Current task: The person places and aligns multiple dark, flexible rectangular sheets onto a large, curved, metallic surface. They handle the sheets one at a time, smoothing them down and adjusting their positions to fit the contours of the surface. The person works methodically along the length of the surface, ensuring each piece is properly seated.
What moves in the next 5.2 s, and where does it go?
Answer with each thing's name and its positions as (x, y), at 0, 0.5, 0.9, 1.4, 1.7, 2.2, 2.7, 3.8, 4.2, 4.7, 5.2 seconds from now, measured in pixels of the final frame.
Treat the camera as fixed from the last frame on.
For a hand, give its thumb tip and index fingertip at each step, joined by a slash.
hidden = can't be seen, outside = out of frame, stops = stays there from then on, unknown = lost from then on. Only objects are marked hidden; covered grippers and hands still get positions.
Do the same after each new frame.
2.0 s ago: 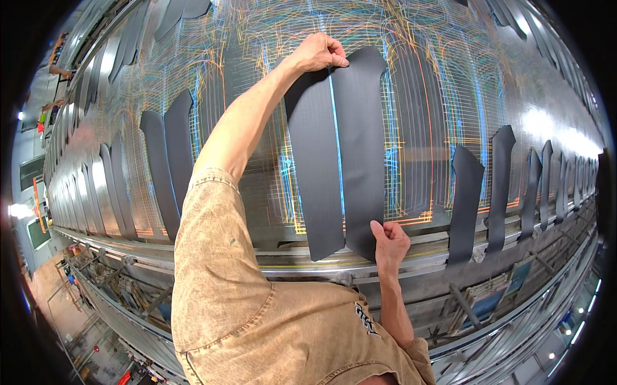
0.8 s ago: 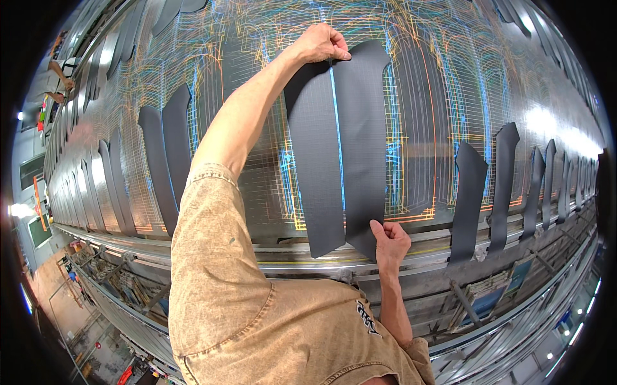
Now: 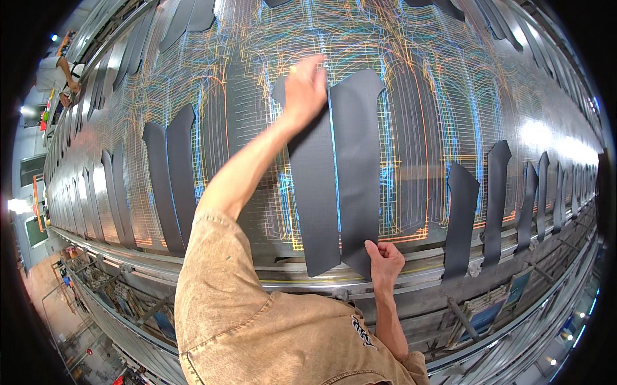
dark gray flexible sheet: (358, 171) (360, 169) (356, 172) (357, 171) (357, 171) (358, 170) (357, 170) (355, 170) (353, 159) (358, 169) (357, 170)
left hand: (322, 71)/(322, 57) (379, 204)/(394, 172) (331, 95)/(320, 91) (332, 88)/(326, 91) (331, 89)/(327, 94) (330, 90)/(325, 95) (329, 90)/(326, 94) (364, 93)/(366, 66) (375, 214)/(387, 182) (314, 222)/(312, 193) (337, 254)/(348, 230)
right hand: (369, 242)/(372, 249) (370, 242)/(373, 248) (369, 241)/(372, 249) (370, 241)/(373, 250) (370, 241)/(373, 249) (370, 241)/(373, 248) (370, 240)/(373, 248) (370, 242)/(374, 248) (366, 248)/(377, 250) (369, 253)/(380, 252) (370, 254)/(375, 253)

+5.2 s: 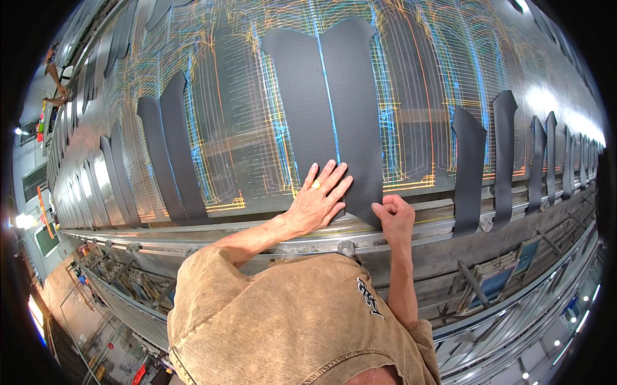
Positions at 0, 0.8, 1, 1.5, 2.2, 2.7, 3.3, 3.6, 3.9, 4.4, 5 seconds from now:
left hand: (340, 206)/(350, 179) (326, 186)/(332, 160) (349, 201)/(359, 172) (380, 193)/(381, 155) (369, 189)/(361, 148) (345, 55)/(341, 24) (343, 190)/(355, 168) (288, 29)/(290, 25) (324, 40)/(316, 15) (344, 201)/(361, 176) (344, 219)/(362, 198)
right hand: (375, 205)/(380, 204) (377, 211)/(381, 216) (376, 209)/(383, 214) (373, 206)/(383, 215) (372, 203)/(382, 212) (374, 202)/(381, 208) (384, 199)/(390, 198) (386, 196)/(391, 200) (386, 196)/(390, 200) (384, 193)/(390, 197) (382, 189)/(388, 192)

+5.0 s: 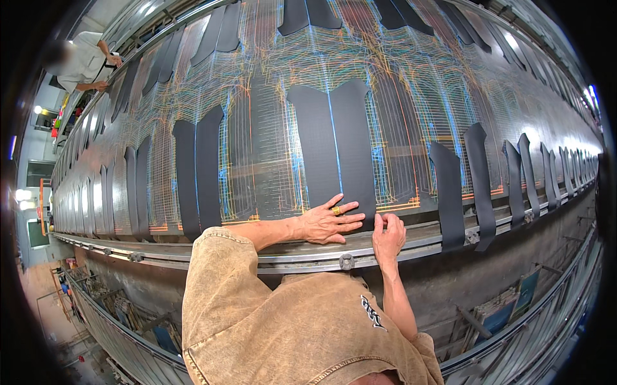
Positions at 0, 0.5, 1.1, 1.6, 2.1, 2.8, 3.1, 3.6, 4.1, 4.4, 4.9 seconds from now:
dark gray flexible sheet: (449, 194) (449, 194) (430, 195) (438, 206) (447, 175) (425, 154) (423, 154) (423, 153) (423, 154) (416, 153) (414, 150)
left hand: (345, 242)/(361, 225) (349, 239)/(354, 235) (424, 212)/(414, 210) (433, 160)/(432, 162) (433, 124)/(428, 124) (410, 83)/(407, 86) (409, 86)/(404, 89) (408, 86)/(403, 90) (409, 85)/(402, 89) (405, 84)/(399, 86) (404, 83)/(395, 83)
right hand: (378, 216)/(383, 219) (429, 237)/(430, 236) (438, 247)/(440, 247) (474, 245)/(473, 249) (481, 228)/(484, 230) (453, 191)/(453, 198) stops

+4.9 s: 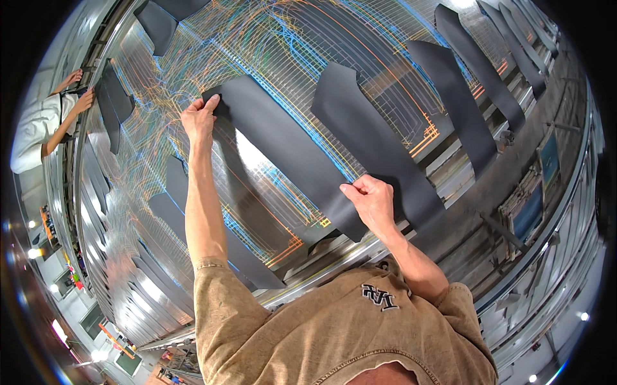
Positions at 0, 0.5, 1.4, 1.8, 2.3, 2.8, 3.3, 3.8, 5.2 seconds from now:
dark gray flexible sheet: (286, 149) (291, 149) (287, 147) (288, 149) (289, 149) (294, 150) (275, 133) (293, 154) (295, 153)
dark gray flexible sheet: (372, 142) (372, 142) (372, 142) (372, 142) (372, 142) (372, 142) (372, 142) (372, 142) (390, 154)
left hand: (216, 94)/(212, 100) (219, 94)/(217, 102) (221, 97)/(219, 105) (223, 96)/(216, 100) (260, 101)/(248, 83) (262, 98)/(249, 77) (327, 167)/(307, 130) (348, 209)/(356, 183) (365, 149)/(375, 152)
right hand: (344, 186)/(353, 192) (346, 186)/(357, 193) (349, 187)/(359, 193) (347, 186)/(358, 193) (347, 186)/(357, 193) (348, 186)/(358, 193) (357, 201)/(366, 197) (360, 216)/(362, 211) (432, 225)/(433, 223)

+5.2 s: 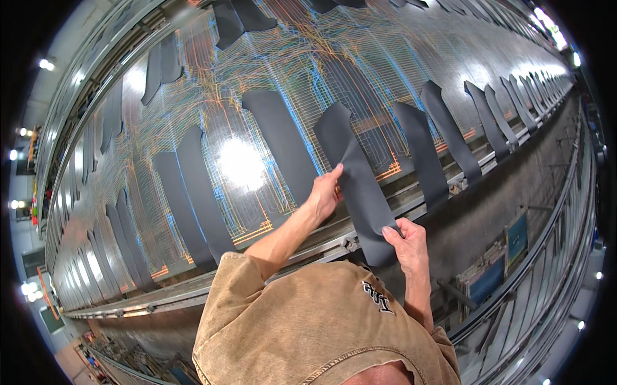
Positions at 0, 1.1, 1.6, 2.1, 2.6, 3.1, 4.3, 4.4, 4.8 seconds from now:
dark gray flexible sheet: (360, 185) (335, 151) stops
left hand: (341, 170)/(348, 176) (294, 88)/(290, 89) (293, 86)/(291, 82) stops
right hand: (382, 229)/(384, 230) (369, 204)/(371, 207) (360, 198)/(361, 196) (359, 198)/(361, 198) (356, 199)/(359, 201) (355, 199)/(360, 201) stops

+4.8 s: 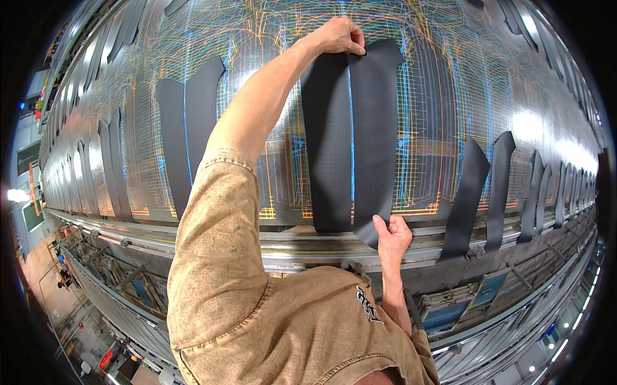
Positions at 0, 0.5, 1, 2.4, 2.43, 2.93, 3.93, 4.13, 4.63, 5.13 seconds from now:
left hand: (362, 52)/(359, 46) (341, 70)/(347, 56) (360, 132)/(367, 118) (365, 44)/(365, 43) (365, 44)/(365, 43) (366, 44)/(363, 41) (368, 61)/(372, 44) (382, 102)/(386, 70) (393, 121)/(393, 84) (371, 228)/(379, 189)

